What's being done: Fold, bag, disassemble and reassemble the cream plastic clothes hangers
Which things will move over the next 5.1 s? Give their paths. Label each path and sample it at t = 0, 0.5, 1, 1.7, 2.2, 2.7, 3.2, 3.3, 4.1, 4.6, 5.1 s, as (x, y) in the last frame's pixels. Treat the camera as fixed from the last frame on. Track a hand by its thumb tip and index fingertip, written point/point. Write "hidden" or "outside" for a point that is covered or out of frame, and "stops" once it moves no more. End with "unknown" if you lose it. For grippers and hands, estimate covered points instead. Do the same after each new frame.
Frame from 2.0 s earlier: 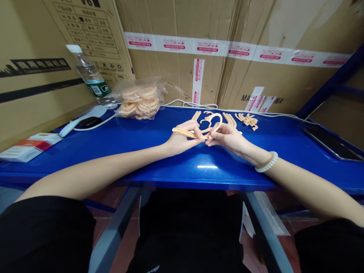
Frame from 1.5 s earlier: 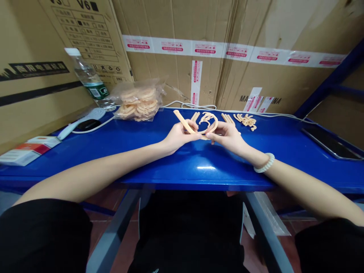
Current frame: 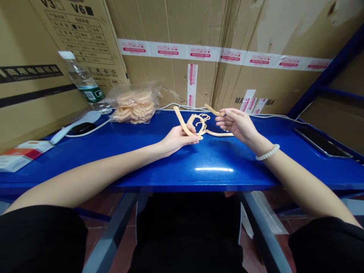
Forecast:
cream hanger hook: (199, 119) (191, 127) (191, 127) (195, 126) (200, 123) (194, 108) (208, 117) (205, 114) (203, 125) stops
cream hanger arm: (182, 123) (180, 126) (180, 127) (186, 124) (186, 124) (173, 113) (181, 126) (180, 128) (190, 134) stops
cream hanger arm: (214, 111) (218, 104) (213, 122) (216, 125) (214, 123) (220, 124) (221, 132) (221, 132) (220, 135) stops
left hand: (201, 140)/(195, 132) (200, 140)/(195, 134) (200, 142)/(196, 134) (200, 143)/(195, 134) (201, 143)/(194, 136) (193, 127)/(186, 124) (178, 126)/(179, 118) (177, 132)/(181, 125) (180, 139)/(181, 137) (182, 135)/(185, 134) (183, 134)/(184, 133)
right hand: (220, 108)/(221, 112) (215, 122)/(217, 116) (203, 142)/(203, 135) (203, 144)/(205, 137) (201, 143)/(204, 136) (219, 128)/(221, 124) (228, 131)/(230, 130) (228, 132)/(229, 130) (230, 138)/(230, 136) stops

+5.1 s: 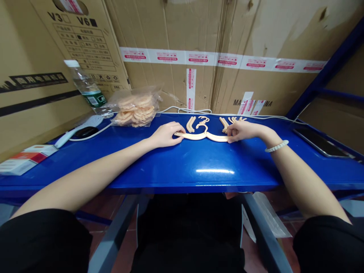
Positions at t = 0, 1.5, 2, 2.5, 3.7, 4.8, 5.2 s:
cream hanger hook: (204, 121) (204, 121) (204, 121) (204, 121) (204, 121) (203, 120) (211, 109)
cream hanger arm: (188, 124) (188, 124) (188, 124) (188, 124) (188, 124) (179, 121) (169, 112)
left hand: (182, 136)/(184, 135) (171, 129)/(179, 127) (172, 129)/(179, 127) (178, 128)/(179, 127) (174, 129)/(186, 127) (180, 130)/(184, 131) (177, 118)/(181, 120)
right hand: (229, 142)/(231, 139) (240, 140)/(237, 137) (239, 140)/(237, 137) (237, 141)/(237, 138) (241, 123)/(234, 125) (206, 122)/(201, 122) (210, 114)/(211, 111)

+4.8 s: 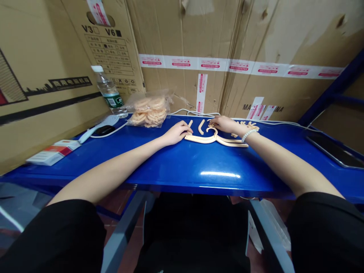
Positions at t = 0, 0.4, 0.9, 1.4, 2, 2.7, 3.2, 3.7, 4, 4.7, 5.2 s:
cream hanger hook: (212, 124) (221, 114) (214, 137) (226, 131) (216, 131) (218, 130) (218, 133) (208, 127) (208, 126) (206, 125) (204, 126)
cream hanger arm: (190, 124) (184, 116) (200, 133) (192, 143) (191, 142) (192, 144) (197, 133) (193, 130) stops
cream hanger arm: (232, 128) (232, 128) (232, 128) (232, 128) (232, 128) (232, 128) (232, 128) (231, 127) (230, 126) (222, 118) (224, 116)
left hand: (188, 133)/(192, 134) (188, 121)/(190, 123) (206, 143)/(205, 123) (208, 149)/(202, 144) (207, 148)/(201, 145) (209, 151)/(203, 148) (209, 148)/(202, 139) stops
right hand: (214, 125)/(209, 125) (220, 118)/(220, 115) (217, 132)/(215, 133) (213, 141)/(215, 140) (212, 143)/(212, 142) (210, 146)/(214, 143) (209, 146)/(213, 145) (226, 130)/(223, 130) (230, 134)/(227, 135) (231, 117)/(229, 119) (228, 128)/(229, 119)

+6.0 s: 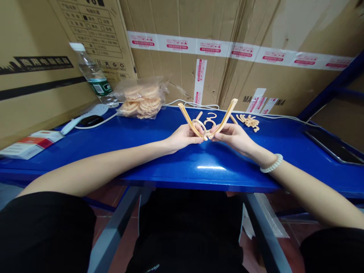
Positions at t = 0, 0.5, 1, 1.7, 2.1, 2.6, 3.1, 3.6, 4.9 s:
cream hanger hook: (200, 124) (204, 125) (208, 122) (213, 105) (218, 121) (213, 122) stops
cream hanger arm: (189, 122) (194, 123) (195, 123) (183, 113) (197, 131) stops
cream hanger arm: (226, 119) (224, 125) (220, 124) (227, 127) (230, 135) stops
left hand: (206, 142)/(201, 134) (204, 145)/(201, 137) (203, 145)/(201, 136) (192, 118)/(188, 115) (190, 135)/(186, 132) (191, 137)/(187, 135) (192, 137)/(194, 134) (190, 136)/(191, 132) (194, 127)/(197, 125)
right hand: (213, 136)/(211, 132) (210, 142)/(209, 136) (207, 145)/(207, 137) (234, 129)/(236, 128) (240, 143)/(243, 140) (241, 143)/(240, 138) (237, 140)/(236, 136) (236, 139)/(235, 135) (240, 126)/(245, 130)

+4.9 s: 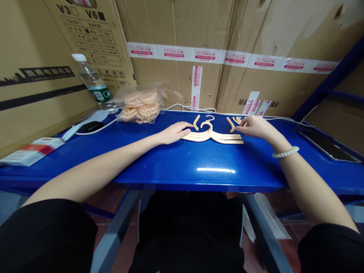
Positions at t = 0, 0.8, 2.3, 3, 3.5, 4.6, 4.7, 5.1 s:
cream hanger hook: (210, 118) (210, 118) (216, 107) (210, 128) (223, 120) (214, 124) stops
cream hanger arm: (196, 122) (196, 122) (191, 118) (201, 125) (186, 124) (188, 137) (187, 135) (188, 125)
left hand: (191, 130)/(194, 128) (192, 130)/(198, 128) (193, 118)/(193, 120) (203, 136)/(202, 123) (202, 137)/(192, 134) (206, 144)/(196, 146) (207, 143)/(196, 145) (205, 138)/(195, 132)
right hand: (236, 128)/(240, 132) (237, 124)/(240, 128) (216, 109)/(214, 109) (213, 127)/(215, 126) (209, 135)/(212, 131) (204, 137)/(209, 138) stops

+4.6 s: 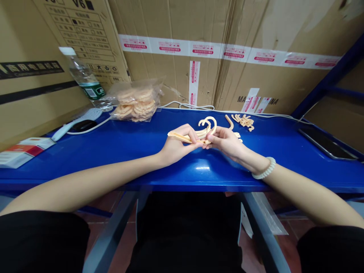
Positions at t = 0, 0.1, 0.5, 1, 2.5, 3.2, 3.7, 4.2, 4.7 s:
cream hanger hook: (212, 122) (214, 122) (212, 122) (199, 122) (195, 123) (191, 126) (196, 128) (197, 123) (203, 110)
cream hanger arm: (182, 137) (182, 135) (183, 124) (185, 127) (183, 125) (183, 127) (187, 125) (186, 123) (178, 115)
cream hanger arm: (230, 121) (230, 121) (230, 121) (230, 121) (215, 108) (215, 121) (216, 123) (217, 122) (223, 120)
left hand: (204, 143)/(193, 145) (205, 142)/(194, 144) (203, 137)/(193, 130) (204, 143)/(197, 135) (204, 142)/(197, 130) (202, 143)/(197, 130) (204, 145)/(197, 137) (203, 143)/(195, 135) (199, 129)/(191, 125)
right hand: (201, 136)/(207, 137) (201, 136)/(208, 136) (202, 138)/(207, 137) (232, 123)/(227, 122) (213, 126)/(218, 122) (205, 141)/(206, 134) (205, 145)/(206, 137) (203, 144)/(206, 137) (211, 133)/(213, 126)

